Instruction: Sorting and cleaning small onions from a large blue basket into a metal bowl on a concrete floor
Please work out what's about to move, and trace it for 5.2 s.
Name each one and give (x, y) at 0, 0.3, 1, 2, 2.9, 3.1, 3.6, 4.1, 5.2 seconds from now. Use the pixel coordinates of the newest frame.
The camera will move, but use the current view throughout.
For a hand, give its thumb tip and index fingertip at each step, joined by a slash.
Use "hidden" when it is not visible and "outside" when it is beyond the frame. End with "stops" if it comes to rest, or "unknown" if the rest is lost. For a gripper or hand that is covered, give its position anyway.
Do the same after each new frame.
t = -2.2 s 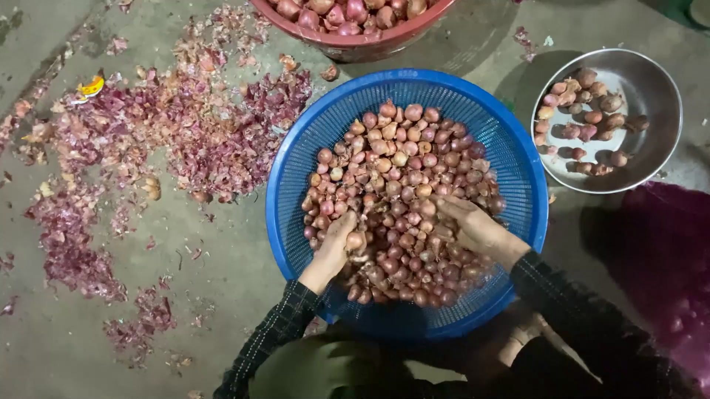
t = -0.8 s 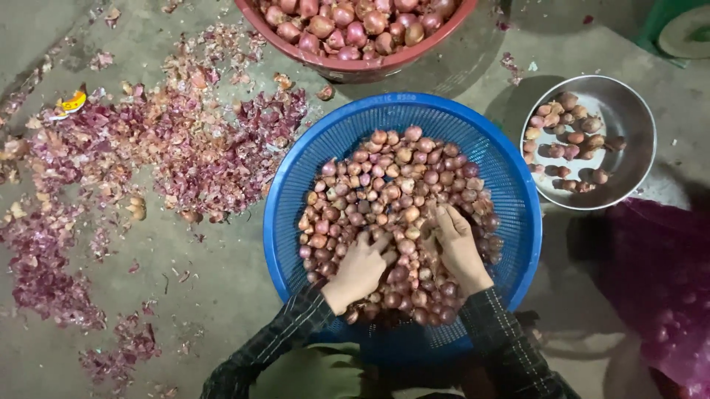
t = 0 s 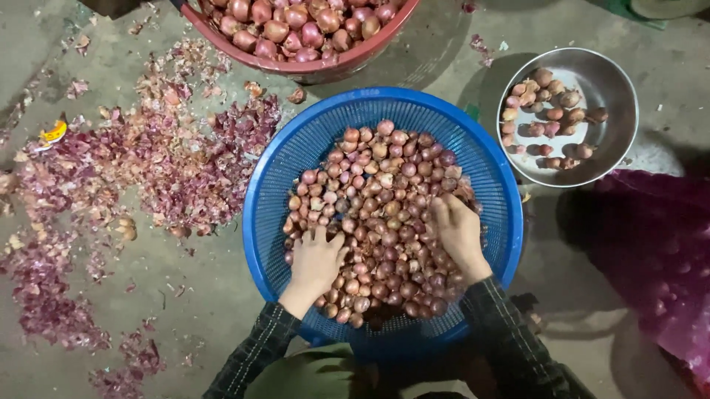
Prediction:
small dark red onion: hidden hidden (375, 222) (393, 194) (460, 201) hidden hidden hidden hidden
left hand: (346, 251)/(338, 235) (342, 208)/(341, 202) (343, 223)/(336, 199) (393, 209)/(394, 188) (338, 212)/(345, 196) (404, 241)/(400, 242) (398, 263)/(396, 239) (407, 249)/(439, 240) (405, 261)/(407, 252)
right hand: (433, 199)/(431, 207) (366, 254)/(371, 232) (371, 227)/(366, 214) (391, 193)/(391, 186) (474, 161)/(458, 190) (579, 142)/(559, 138) (408, 231)/(402, 229) (611, 131)/(611, 131) (428, 225)/(433, 223)

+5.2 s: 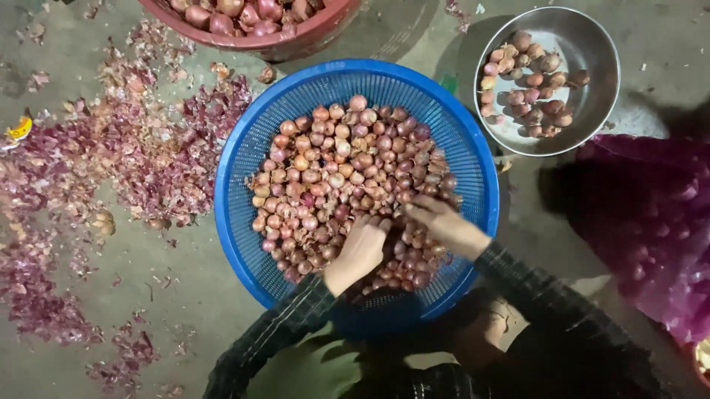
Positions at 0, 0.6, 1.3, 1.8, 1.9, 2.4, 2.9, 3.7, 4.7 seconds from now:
left hand: (388, 237)/(389, 229) (372, 204)/(371, 192) (362, 207)/(363, 201) (362, 251)/(367, 241) (372, 251)/(369, 238) (368, 163)/(369, 131) (362, 193)/(365, 177) (361, 125)/(358, 121) (391, 138)/(402, 126)
right hand: (403, 199)/(411, 197) (546, 95)/(545, 102) (406, 187)/(403, 176) (502, 110)/(523, 77) (442, 167)/(452, 140) (418, 179)/(412, 168) (471, 118)/(472, 98) (374, 174)/(377, 163) (521, 102)/(527, 97)

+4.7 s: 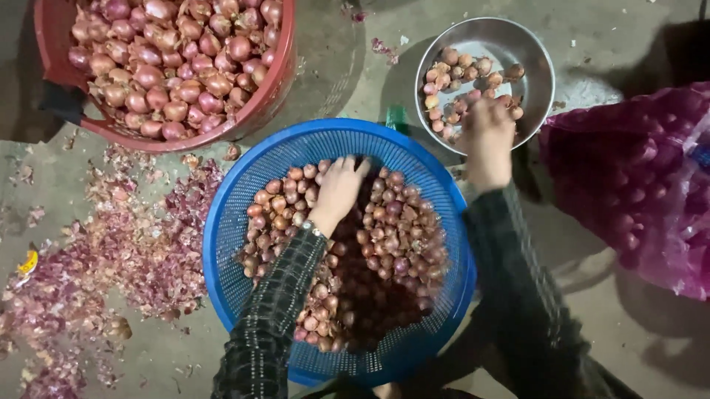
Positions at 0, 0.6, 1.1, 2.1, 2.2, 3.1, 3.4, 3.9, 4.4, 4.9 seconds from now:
small brown onion: hidden (355, 208) (363, 227) hidden hidden hidden hidden hidden hidden hidden
left hand: (361, 178)/(368, 164) (351, 219)/(355, 202) (365, 237)/(364, 222) (374, 261)/(367, 242) (387, 319)/(390, 284) (332, 217)/(335, 212) (330, 239)/(318, 243) (319, 281)/(314, 281) (286, 269)/(283, 264) (303, 271)/(303, 264)
right hand: (465, 117)/(468, 110) (354, 217)/(359, 195) (365, 220)/(365, 218) (397, 178)/(407, 165) (464, 124)/(480, 105) (380, 289)/(381, 278) (376, 245)/(395, 241) (331, 297)/(334, 292) (329, 301)/(328, 285) (358, 230)/(358, 248)

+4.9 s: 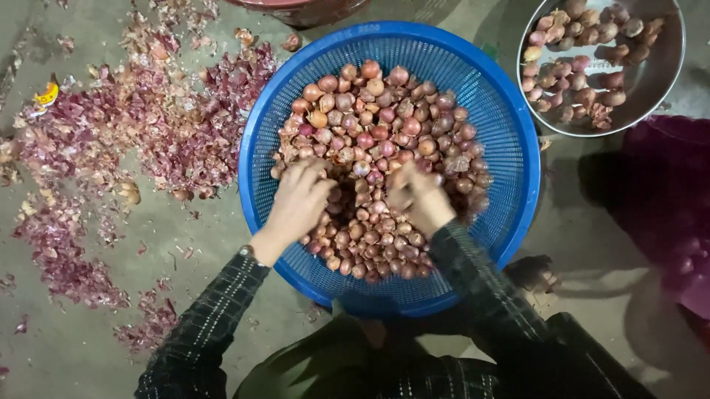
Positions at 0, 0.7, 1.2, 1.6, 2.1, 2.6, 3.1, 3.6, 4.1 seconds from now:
small brown onion: hidden hidden hidden hidden hidden hidden (332, 182) (389, 165) (384, 158)
left hand: (335, 189)/(337, 182) (380, 234)/(393, 221) (391, 213)/(385, 187) (358, 196)/(363, 187) (359, 193)/(362, 179) (328, 180)/(339, 168) (322, 164)/(330, 160) (354, 235)/(356, 225) (357, 207)/(359, 198)
right hand: (407, 164)/(399, 183) (638, 107)/(641, 118) (262, 195)/(179, 198) (329, 179)/(317, 170) unknown

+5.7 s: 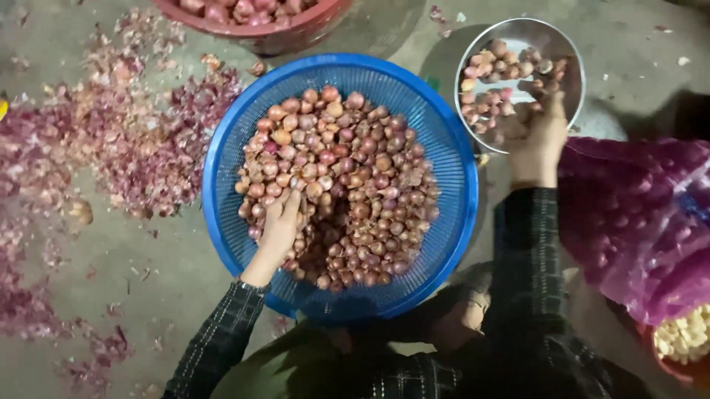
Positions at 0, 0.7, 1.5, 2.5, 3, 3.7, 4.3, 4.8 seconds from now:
left hand: (300, 189)/(305, 201) (363, 258)/(372, 254) (382, 275)/(406, 235) (351, 252)/(353, 248) (351, 258)/(353, 257) (348, 293)/(347, 283) (308, 176)/(285, 143) (311, 211)/(295, 179)
right hand: (551, 89)/(538, 101) (375, 214)/(379, 209) (491, 128)/(508, 112) (566, 60)/(577, 64) (375, 195)/(371, 175) (373, 215)/(378, 211) (341, 225)/(347, 214) (380, 158)/(375, 164)

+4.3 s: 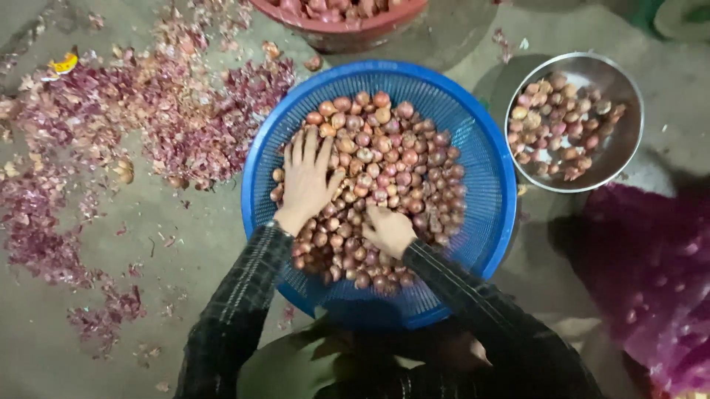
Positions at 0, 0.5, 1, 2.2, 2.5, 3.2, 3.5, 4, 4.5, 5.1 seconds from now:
left hand: (343, 173)/(329, 137) (338, 208)/(330, 173) (364, 174)/(360, 146) (370, 283)/(374, 236) (384, 270)/(392, 252) (377, 247)/(379, 214) (297, 215)/(295, 211) (359, 169)/(355, 145) (375, 256)/(372, 233) (349, 241)/(355, 230)
right hand: (363, 226)/(372, 217) (415, 169)/(409, 173) (434, 160)/(438, 150) (331, 219)/(319, 195) (401, 220)/(394, 202) (426, 165)/(428, 170) (448, 151)/(438, 163) (400, 185)/(392, 176) (485, 152)/(487, 144) (397, 220)/(400, 221)

